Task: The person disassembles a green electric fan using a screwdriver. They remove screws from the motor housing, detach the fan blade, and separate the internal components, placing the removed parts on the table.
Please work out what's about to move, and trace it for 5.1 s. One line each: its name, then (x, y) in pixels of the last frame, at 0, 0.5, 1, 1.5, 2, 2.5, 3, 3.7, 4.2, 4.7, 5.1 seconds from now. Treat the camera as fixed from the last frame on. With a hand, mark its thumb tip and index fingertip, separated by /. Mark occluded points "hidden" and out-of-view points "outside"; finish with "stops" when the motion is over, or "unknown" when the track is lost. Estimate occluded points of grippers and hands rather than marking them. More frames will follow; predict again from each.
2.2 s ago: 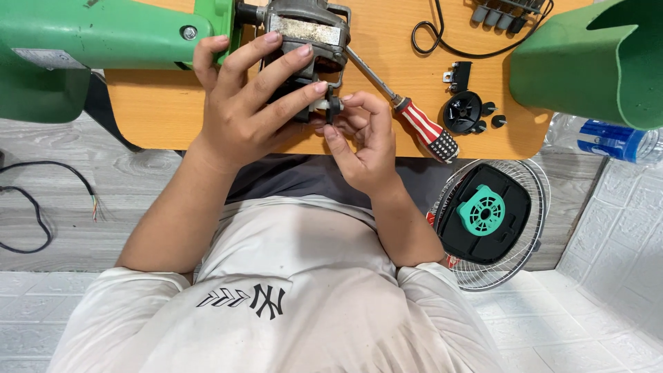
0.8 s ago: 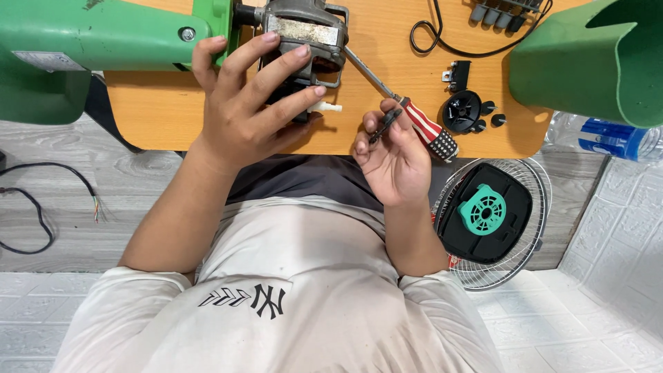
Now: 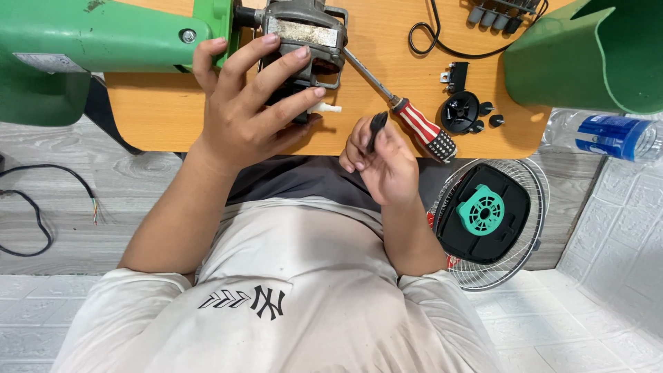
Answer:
black plastic gearbox cover: (376, 130) (331, 148) (318, 164) (321, 168) (312, 145) (317, 146) (403, 188) (401, 78) (406, 75) stops
white plastic gear shaft: (323, 108) (323, 108) (323, 108) (323, 108) (323, 108) (323, 108) (323, 108) (323, 108) (324, 107) (331, 102) (343, 109)
small silver screw: hidden hidden (331, 175) (333, 177) (405, 160) hidden hidden hidden hidden hidden hidden
left hand: (326, 106)/(325, 85) (349, 166)/(344, 139) (335, 185)/(340, 149) (328, 182)/(344, 149) (313, 151)/(320, 145) (317, 153)/(319, 150) (331, 190)/(339, 193) (297, 121)/(278, 88) (278, 105)/(287, 88) stops
right hand: (380, 133)/(367, 142) (340, 163)/(332, 161) (333, 173)/(326, 173) (330, 180)/(329, 177) (401, 160)/(410, 155) (476, 119)/(484, 109) (380, 186)/(388, 167) (398, 92)/(402, 92) (329, 118)/(333, 96) (359, 104)/(344, 114) (377, 108)/(355, 127)

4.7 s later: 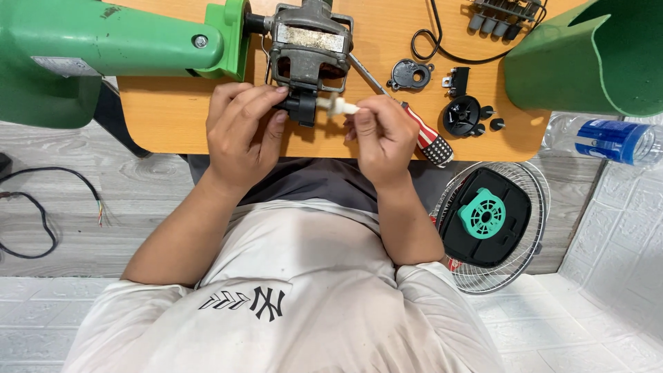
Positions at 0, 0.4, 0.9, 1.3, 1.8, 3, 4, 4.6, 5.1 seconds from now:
green fan body with motor: (147, 41) (147, 41) (147, 41) (147, 41) (147, 41) (152, 64) (162, 78) (136, 68) (118, 79)
white plastic gear shaft: (337, 106) (347, 111) (342, 115) (399, 87) (366, 85) stops
screwdriver with stars-and-stripes handle: (409, 113) (409, 113) (409, 113) (409, 113) (409, 113) (411, 124) (403, 155) (383, 173) (398, 166)
left hand: (284, 108)/(289, 89) (284, 108)/(289, 89) (286, 112)/(290, 90) (286, 117)/(283, 87) (284, 121)/(272, 96) (232, 103)/outside (261, 76)/outside (284, 82)/(250, 19) (273, 87)/(267, 39)
right hand: (364, 107)/(349, 117) (382, 110)/(360, 129) (373, 115)/(358, 122) (388, 114)/(392, 108) (384, 103)/(400, 71) (420, 155)/(440, 150) (439, 186)/(464, 175) (440, 181)/(458, 180) (454, 176)/(468, 176)

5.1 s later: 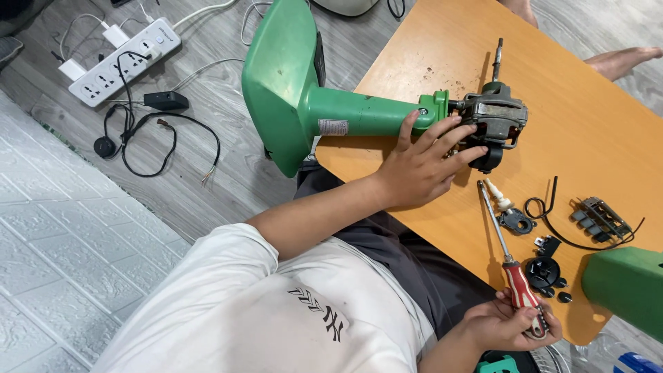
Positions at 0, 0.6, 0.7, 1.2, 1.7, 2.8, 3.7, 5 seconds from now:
green fan body with motor: (381, 117) (381, 117) (381, 117) (381, 117) (381, 117) (392, 110) (398, 114) (399, 114)
white plastic gear shaft: (499, 198) (499, 198) (499, 198) (454, 195) (461, 204) (531, 210) stops
screwdriver with stars-and-stripes handle: (513, 271) (515, 272) (515, 273) (514, 272) (515, 281) (504, 274) (509, 253) (501, 255)
left hand: (453, 170)/(481, 146) (454, 174)/(480, 150) (454, 174)/(480, 150) (462, 178)/(471, 163) (470, 209)/(472, 197) (470, 166)/(527, 106) (478, 161)/(541, 109) (484, 166)/(544, 105)
right hand: (536, 309)/(548, 317) (546, 313)/(553, 312) (543, 313)/(552, 313) (544, 313)/(553, 312) (552, 325)/(555, 319) (511, 324)/(535, 336) (509, 300)/(530, 316) (486, 302)/(503, 318)

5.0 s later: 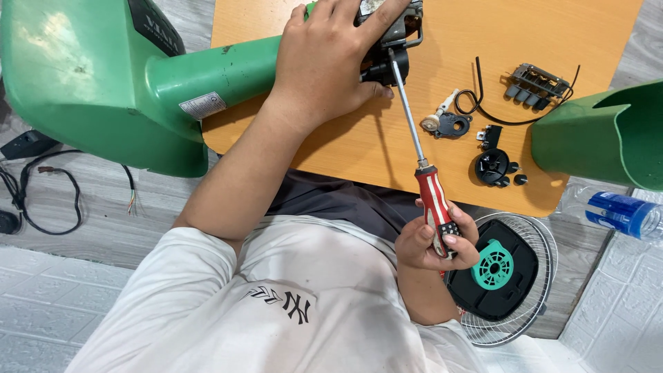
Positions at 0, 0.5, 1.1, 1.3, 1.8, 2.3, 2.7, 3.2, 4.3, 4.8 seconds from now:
green fan body with motor: (252, 68) (252, 69) (252, 69) (252, 68) (255, 71) (260, 75) stops
screwdriver with stars-and-stripes handle: (427, 178) (426, 177) (432, 173) (420, 176) (426, 174) (427, 165) (412, 165) (432, 162) (441, 159) (441, 162)
left hand: (380, 87)/outside (377, 85)/outside (381, 90)/outside (377, 82)/outside (377, 80)/outside (370, 68)/outside (363, 57)/outside (372, 64)/(379, 0) (376, 70)/outside (379, 79)/outside
right hand: (428, 231)/(450, 239) (431, 231)/(454, 237) (445, 225)/(468, 231) (421, 229)/(442, 240) (435, 226)/(451, 237) (440, 240)/(462, 206) (403, 214)/(411, 214) (429, 213)/(470, 227) (447, 205)/(480, 219) (442, 202)/(478, 219)

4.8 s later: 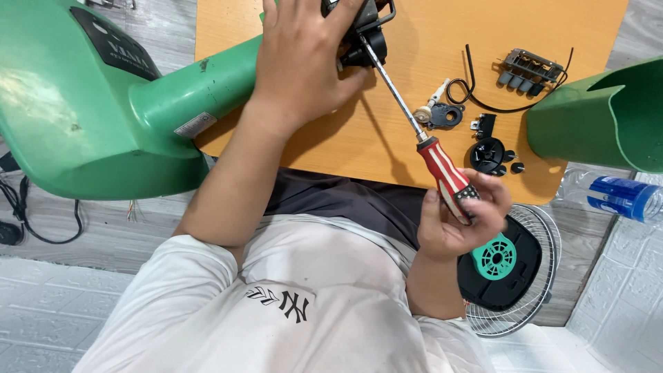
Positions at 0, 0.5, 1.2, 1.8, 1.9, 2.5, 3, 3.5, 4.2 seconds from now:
screwdriver with stars-and-stripes handle: (430, 150) (425, 149) (421, 155) (435, 159) (434, 159) (435, 179) (433, 214) (432, 209) (428, 207)
small silver screw: hidden hidden hidden (365, 54) (365, 56) (361, 39) (365, 33) hidden hidden
left hand: (360, 67)/outside (339, 44)/(346, 3) (350, 48)/outside (365, 68)/(364, 37) (367, 66)/(362, 42) (364, 43)/(363, 32) (371, 35)/(369, 26) (462, 150)/(461, 136) (478, 163)/(478, 153)
right hand: (435, 191)/(471, 206) (457, 213)/(468, 193) (428, 200)/(444, 206) (454, 199)/(469, 202) (457, 198)/(470, 200) (465, 206)/(475, 204) (459, 216)/(461, 211) (458, 209)/(460, 201) (454, 211)/(458, 203)

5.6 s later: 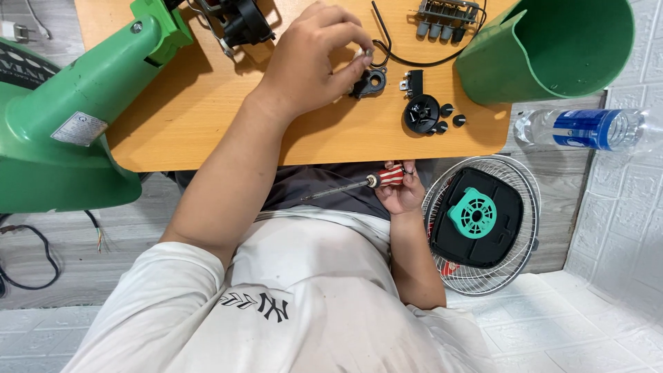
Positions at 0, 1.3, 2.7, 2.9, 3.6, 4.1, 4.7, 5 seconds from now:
screwdriver with stars-and-stripes handle: (377, 180) (375, 176) (507, 183) (509, 186) (512, 186) (514, 187) (510, 196) (484, 185)
left hand: (365, 56)/(365, 50) (419, 115)/(420, 108) (421, 118)/(425, 111) (417, 123)/(423, 110) (421, 110)/(416, 113) (416, 104)/(415, 109) (405, 103)/(416, 105) (392, 101)/(397, 107)
right hand: (406, 181)/(409, 171) (406, 177)/(409, 168) (576, 241)/(608, 243) (581, 246)/(613, 248) (591, 245)/(616, 246) (600, 251)/(615, 244) (589, 265)/(613, 246) (547, 249)/(579, 240)

